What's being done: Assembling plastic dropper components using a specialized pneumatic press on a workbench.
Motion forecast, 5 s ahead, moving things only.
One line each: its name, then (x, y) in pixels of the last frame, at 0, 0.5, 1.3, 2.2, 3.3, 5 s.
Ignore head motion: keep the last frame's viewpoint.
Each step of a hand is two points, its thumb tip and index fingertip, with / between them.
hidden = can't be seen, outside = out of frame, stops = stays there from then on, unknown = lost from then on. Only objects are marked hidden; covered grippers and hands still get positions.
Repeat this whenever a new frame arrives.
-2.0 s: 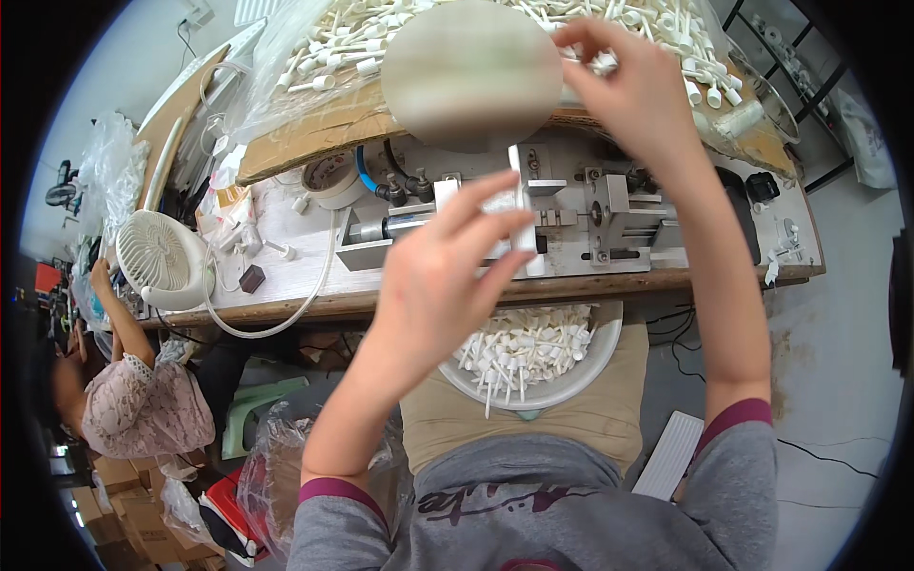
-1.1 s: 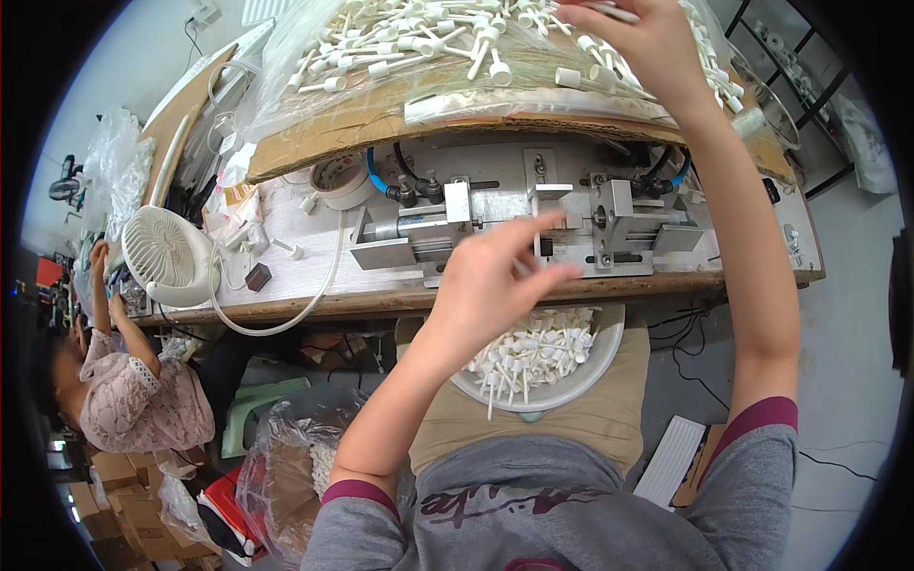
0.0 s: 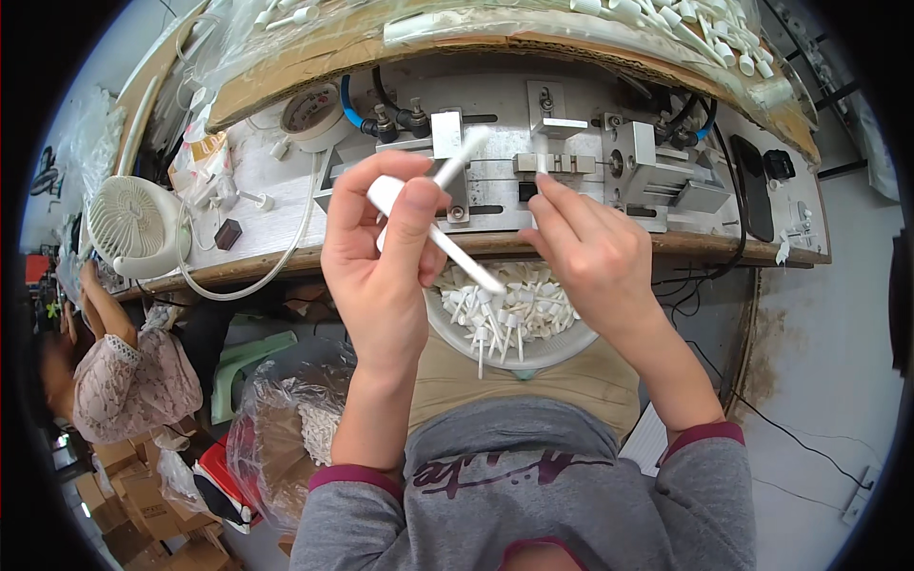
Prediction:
white plastic dropper: (543, 168) (548, 192) hidden hidden hidden hidden
white plastic dropper: (430, 233) (448, 169) (462, 169) (541, 151) hidden hidden
white plastic dropper: (447, 174) (424, 156) (425, 143) (478, 173) (538, 153) hidden
white plastic dropper: hidden hidden hidden hidden outside (665, 199)
left hand: (420, 189)/(411, 162) (384, 186)/(394, 130) (445, 196)/(421, 149) (485, 239)/(460, 170) (544, 234)/(545, 206) (551, 246)/(546, 216)
right hand: (532, 239)/(540, 209) (533, 252)/(542, 223) (538, 233)/(538, 201) (555, 230)/(555, 215) outside (629, 200)/(649, 164)

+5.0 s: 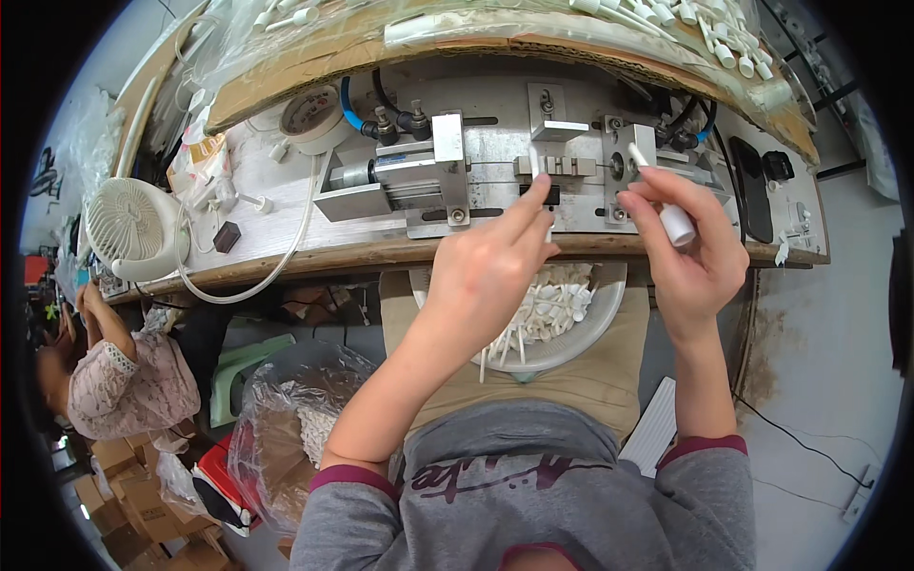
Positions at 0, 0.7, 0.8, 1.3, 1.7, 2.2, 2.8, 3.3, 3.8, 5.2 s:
white plastic dropper: (537, 171) (545, 193) (545, 193) hidden hidden hidden hidden hidden hidden hidden
white plastic dropper: (663, 200) (602, 185) (563, 196) (537, 186) hidden hidden hidden hidden hidden hidden
white plastic dropper: hidden hidden hidden outside (551, 186) (539, 160) hidden hidden hidden hidden
white plastic dropper: hidden hidden hidden hidden hidden hidden (560, 222) (541, 191) (539, 165) hidden
white plastic dropper: hidden hidden hidden hidden hidden hidden hidden (663, 180) (627, 233) (541, 169)
white plastic dropper: hidden hidden hidden hidden hidden outside (604, 207) (707, 213) (673, 227) (653, 225)
left hand: (549, 248)/(543, 218) (566, 140)/(546, 104) (551, 9)/outside (540, 13)/outside (551, 247)/(553, 213) (542, 236)/(541, 207) (565, 243)/(564, 207) (540, 250)/(545, 217) (568, 253)/(572, 203) (538, 240)/(545, 212)
right hand: (626, 201)/(646, 165) (608, 238)/(617, 205) (572, 242)/(572, 218) (559, 216)/(563, 193) (612, 14)/outside outside (584, 235)/(580, 210) (670, 194)/(639, 195) (644, 212)/(616, 191) (661, 219)/(627, 228)

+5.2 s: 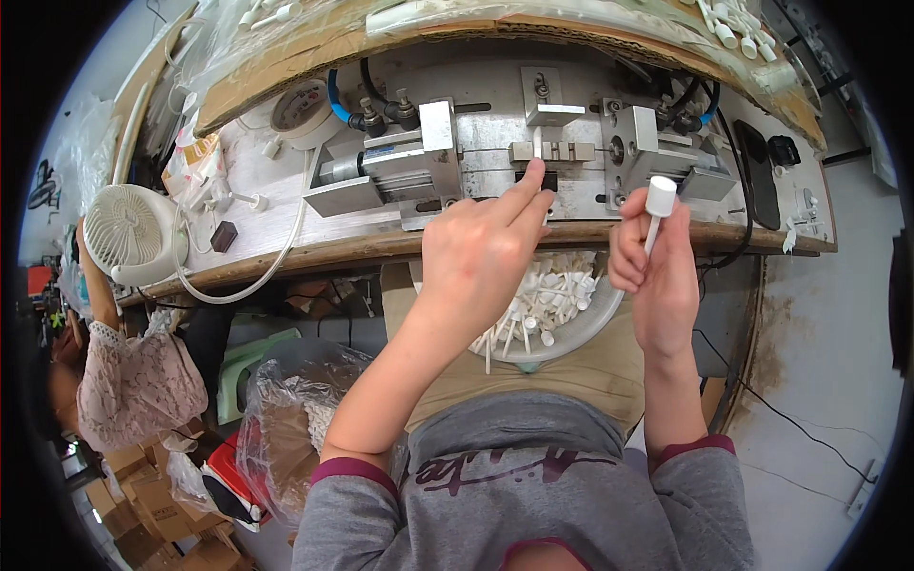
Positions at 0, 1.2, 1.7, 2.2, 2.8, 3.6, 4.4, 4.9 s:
white plastic dropper: (657, 211) (535, 146) (538, 147) hidden hidden hidden hidden hidden
white plastic dropper: hidden hidden outside (546, 185) (536, 164) hidden hidden hidden
white plastic dropper: hidden hidden outside (634, 197) (612, 241) (536, 148) hidden hidden
white plastic dropper: hidden hidden outside (650, 149) (631, 174) (643, 205) (538, 155) (537, 143)
white plastic dropper: hidden hidden outside (703, 154) (669, 187) (670, 250) (692, 205) (649, 178)
left hand: (537, 228)/(544, 198) (541, 226)/(540, 195) (545, 216)/(545, 151) (546, 244)/(549, 206) (603, 294)/(613, 230) (550, 234)/(546, 192) (544, 230)/(548, 203) (541, 225)/(547, 191)
right hand: (665, 205)/(629, 215) outside outside (661, 125)/(640, 109) (658, 142)/(631, 144) (625, 207)/(636, 177) (704, 194)/(658, 185) (648, 166)/(638, 158)

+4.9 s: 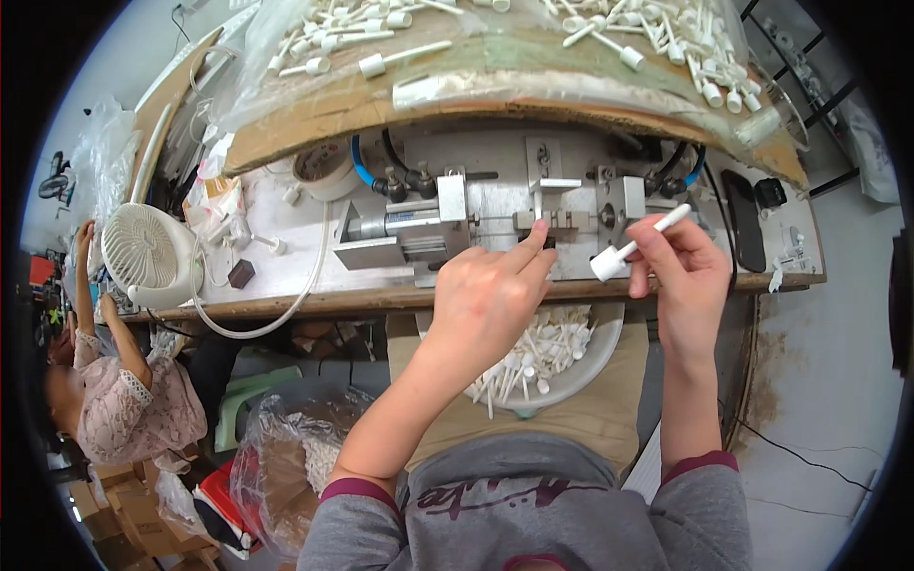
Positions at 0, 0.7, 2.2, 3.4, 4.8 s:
white plastic dropper: (636, 244) (538, 214) hidden hidden hidden
white plastic dropper: hidden (576, 36) (649, 263) (601, 200) hidden
white plastic dropper: hidden hidden (686, 277) hidden (476, 285)
left hand: (540, 286)/(546, 256) (542, 285)/(543, 259) (529, 287)/(538, 261) (585, 284)/(594, 241) (493, 337)/(483, 305)
right hand: (634, 234)/(627, 226) (605, 42)/(590, 33) (636, 249)/(634, 220) (601, 226)/(557, 218) (487, 37)/(494, 14)

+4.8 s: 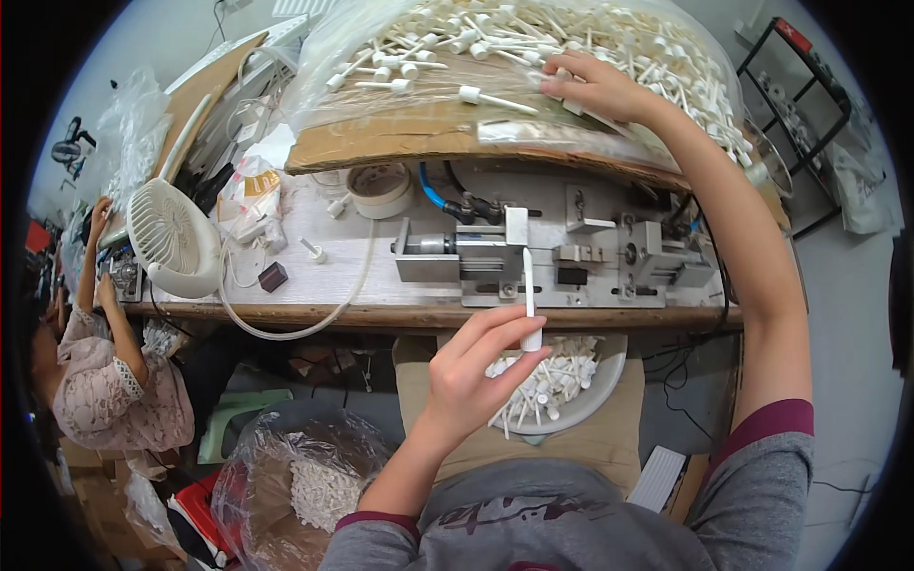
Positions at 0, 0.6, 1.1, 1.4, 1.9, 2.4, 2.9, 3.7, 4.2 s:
white plastic dropper: (530, 303) (566, 267) hidden hidden hidden hidden hidden hidden hidden
white plastic dropper: hidden hidden hidden (638, 235) (564, 275) (561, 285) (547, 269) (561, 263) (568, 259)
white plastic dropper: hidden hidden (688, 81) (653, 244) (645, 298) (613, 292) (612, 299) (633, 297) (646, 296)
white plastic dropper: hidden hidden hidden (624, 225) (630, 261) (618, 256) (628, 266) (663, 310) (681, 336)
left hand: (539, 350)/(538, 319) (561, 315)/(567, 289) (555, 297)/(558, 272) (552, 291)/(561, 238) (552, 309)/(558, 272) (549, 314)/(557, 290) (536, 296)/(544, 273) (543, 288)/(557, 265) (565, 309)/(571, 288)
right hand: (541, 92)/(543, 71) (601, 114)/(599, 92) (660, 65)/(653, 77) (641, 226)/(623, 236) (652, 274)/(635, 260) (614, 276)/(588, 288) (619, 295)/(595, 297) (613, 311)/(606, 310) (644, 297)/(633, 289)

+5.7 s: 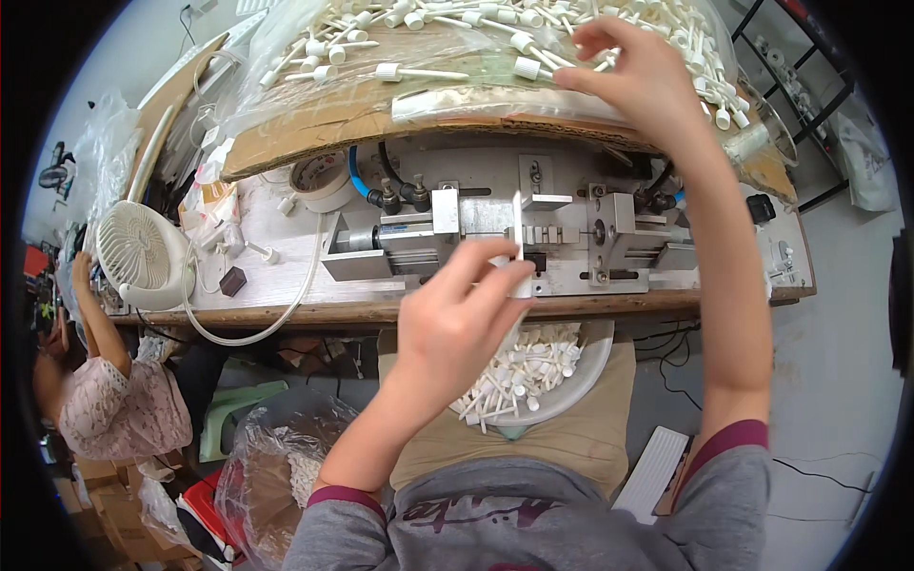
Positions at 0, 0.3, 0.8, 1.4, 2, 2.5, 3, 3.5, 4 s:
white plastic dropper: (520, 250) (526, 228) hidden hidden hidden hidden hidden hidden hidden
white plastic dropper: hidden hidden (554, 206) (528, 231) (530, 253) hidden hidden hidden hidden
white plastic dropper: hidden hidden (582, 171) (702, 249) (551, 279) (527, 229) hidden hidden hidden
white plastic dropper: hidden hidden (627, 145) (690, 262) (617, 290) (597, 278) (528, 259) (526, 232) hidden
white plastic dropper: hidden (545, 45) (635, 94) (649, 200) (629, 190) (663, 242) (670, 235) (606, 257) (526, 250)
left hand: (525, 300)/(529, 266) (528, 301)/(529, 274) (566, 289)/(537, 193) (531, 300)/(536, 273) (548, 339)/(553, 296) (529, 303)/(534, 268) (531, 309)/(535, 282) (526, 299)/(530, 273) (523, 404)/(534, 379)
right hand: (562, 77)/(574, 79) (558, 77)/(572, 60) (616, 114)/(590, 113) (644, 222)/(648, 202) (609, 251)/(603, 209) (653, 241)/(638, 238) (669, 233)/(646, 193) (596, 305)/(606, 271) (543, 292)/(544, 281)

